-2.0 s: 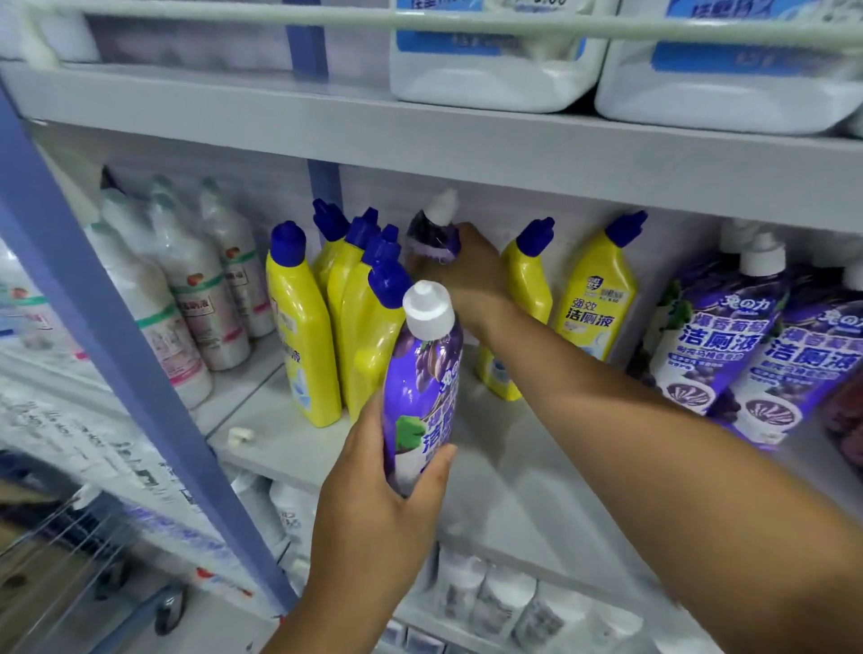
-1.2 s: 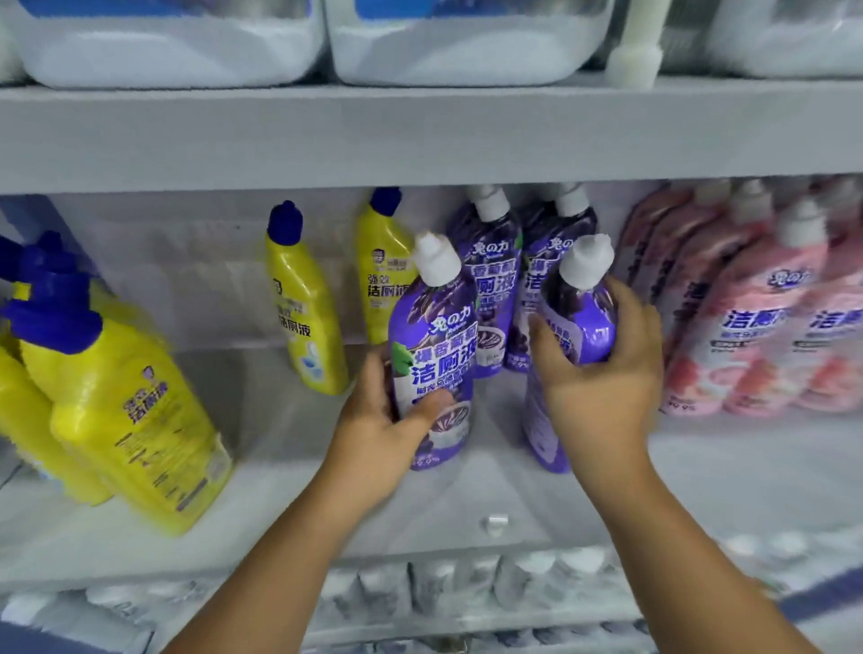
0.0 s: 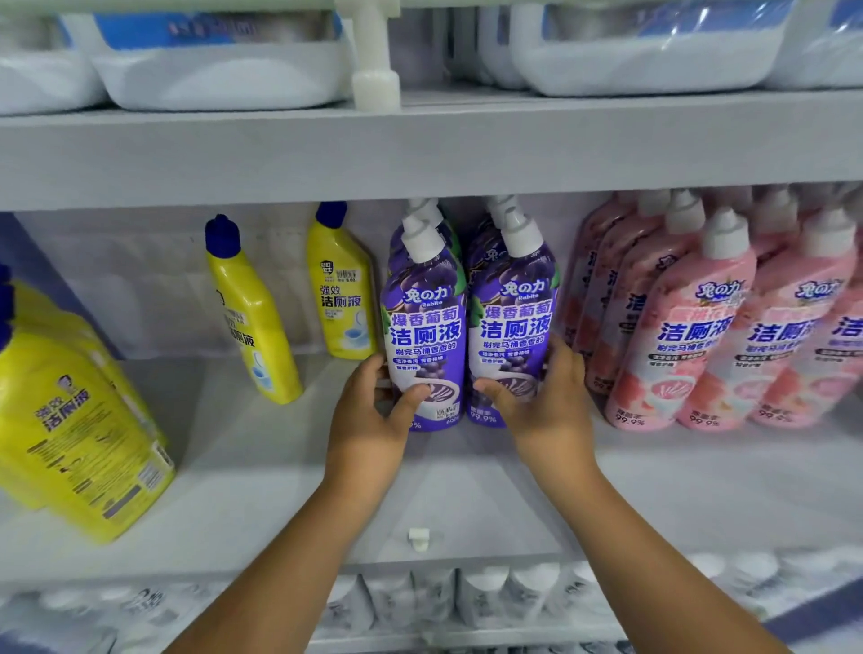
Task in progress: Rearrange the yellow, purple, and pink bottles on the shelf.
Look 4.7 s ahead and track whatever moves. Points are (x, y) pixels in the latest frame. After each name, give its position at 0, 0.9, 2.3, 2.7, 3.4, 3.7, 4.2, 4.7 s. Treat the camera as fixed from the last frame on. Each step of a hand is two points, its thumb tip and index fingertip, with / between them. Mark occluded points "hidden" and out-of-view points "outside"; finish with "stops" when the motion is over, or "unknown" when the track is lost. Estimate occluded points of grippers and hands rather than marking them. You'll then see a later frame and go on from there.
purple bottle with white cap: (426, 330) (426, 316) (426, 319) (426, 316) stops
purple bottle with white cap: (511, 324) (507, 310) (504, 313) (505, 310) (501, 305) stops
left hand: (424, 385)/(409, 361) (429, 382)/(402, 348) (392, 222)/(430, 238) (427, 384)/(401, 331) (423, 375)/(401, 330) (416, 378)/(399, 341) (425, 376)/(409, 343) (427, 377)/(410, 347)
right hand: (478, 386)/(533, 338) (479, 377)/(528, 334) (543, 255)/(524, 248) (487, 381)/(505, 327) (488, 372)/(516, 321) (495, 373)/(510, 329) (499, 371)/(507, 337) (494, 370)/(511, 336)

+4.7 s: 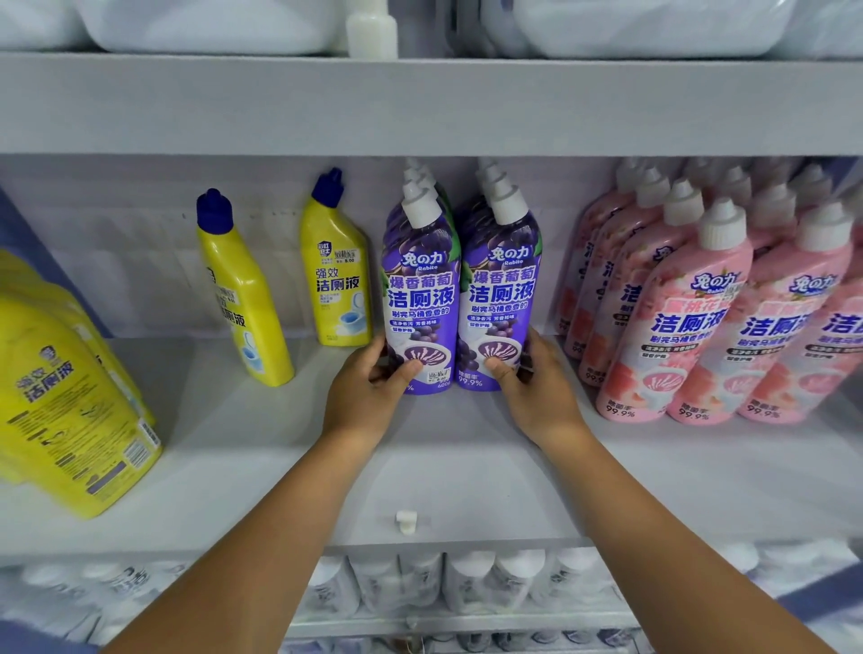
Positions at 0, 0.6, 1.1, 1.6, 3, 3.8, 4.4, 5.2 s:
yellow bottle with blue cap: (245, 297) (245, 297) (247, 295) (239, 282) (229, 232) stops
yellow bottle with blue cap: (336, 267) (336, 267) (321, 258) (312, 271) (280, 225) stops
yellow bottle with blue cap: (67, 405) (67, 405) (67, 405) (67, 405) (81, 381) (205, 350) (293, 322) (315, 298)
yellow bottle with blue cap: hidden outside outside outside outside (13, 342) (180, 328) (236, 295)
left hand: (420, 363)/(403, 332) (252, 337)/(215, 328) (290, 353)/(227, 324) (281, 334)/(237, 315) outside (53, 360)/(23, 325) (189, 365)/(179, 326) (230, 352)/(219, 317)
right hand: (488, 359)/(506, 325) (321, 311)/(338, 286) (296, 266)/(352, 235) (297, 264)/(334, 229) (28, 434)/(109, 350) (173, 391)/(191, 325) (300, 359)/(307, 312) (325, 324)/(342, 295)

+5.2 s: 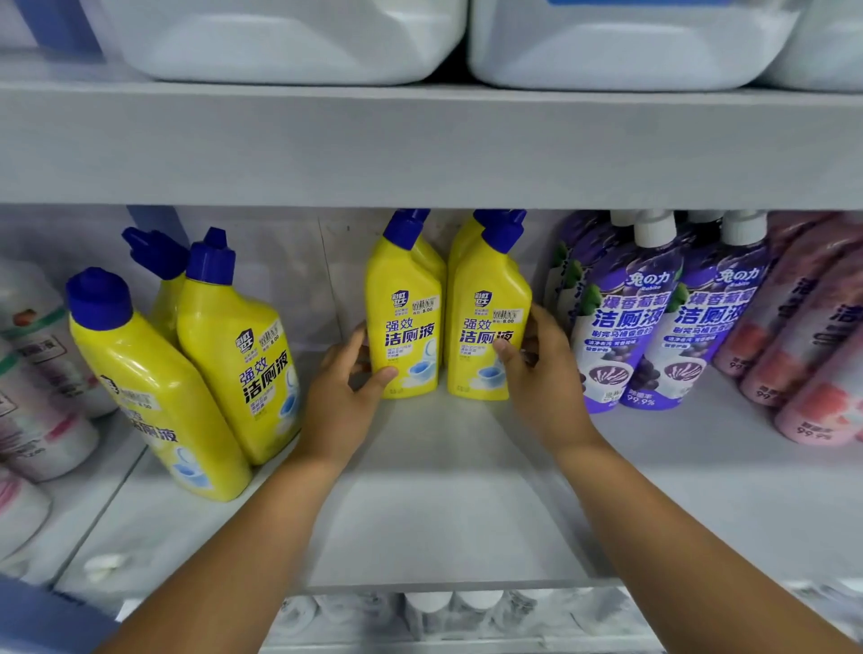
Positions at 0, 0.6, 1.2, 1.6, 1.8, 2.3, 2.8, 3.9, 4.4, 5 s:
yellow bottle with blue cap: (487, 314) (484, 312) (472, 257) stops
yellow bottle with blue cap: (403, 310) (409, 309) (406, 285) stops
yellow bottle with blue cap: (240, 357) (240, 357) (240, 357) (214, 362) (248, 374) (473, 352) (488, 336) (491, 335) (486, 341) (493, 339)
yellow bottle with blue cap: (159, 394) (159, 394) (159, 394) (162, 397) (186, 405) (382, 357) (405, 333) (412, 341) stops
yellow bottle with blue cap: (167, 299) (167, 299) (167, 299) (167, 299) (167, 299) (167, 299) (167, 299) (167, 299) (221, 353) (406, 381)
left hand: (394, 368)/(377, 333) (397, 368)/(388, 342) (122, 439)/(128, 429) (188, 433)/(161, 400) (211, 455)/(188, 416) (393, 397)/(368, 370) (414, 384)/(379, 343) (324, 384)/(307, 353) (242, 397)/(207, 379) (426, 450)/(337, 354)
right hand: (498, 341)/(512, 310) (503, 345)/(504, 322) (330, 383)/(332, 357) (257, 401)/(267, 360) (305, 404)/(306, 387) (489, 389)/(492, 371) (488, 373)/(514, 355) (495, 378)/(510, 354) stops

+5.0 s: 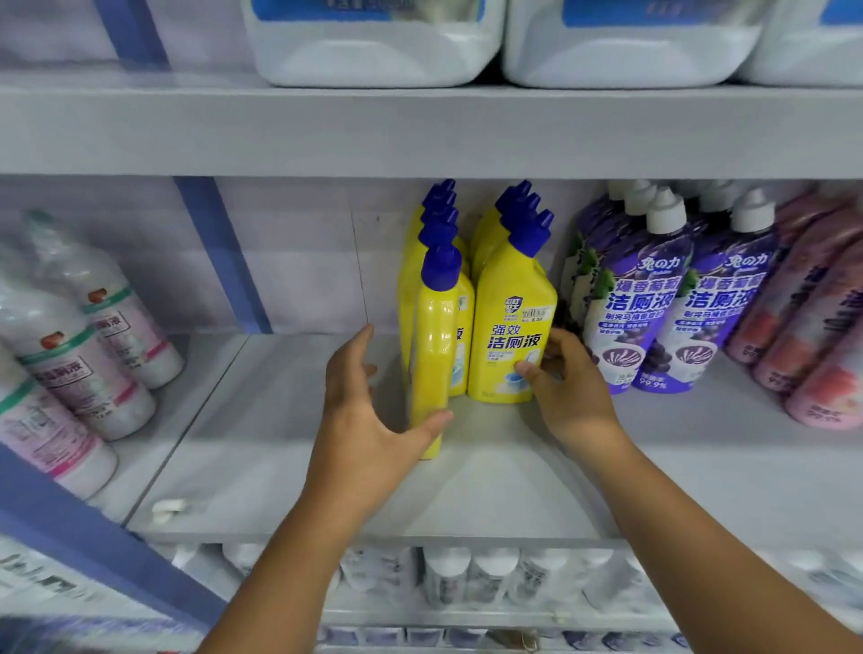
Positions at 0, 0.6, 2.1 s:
left hand: (451, 415)/(371, 329) (463, 411)/(417, 351) (461, 378)/(396, 331)

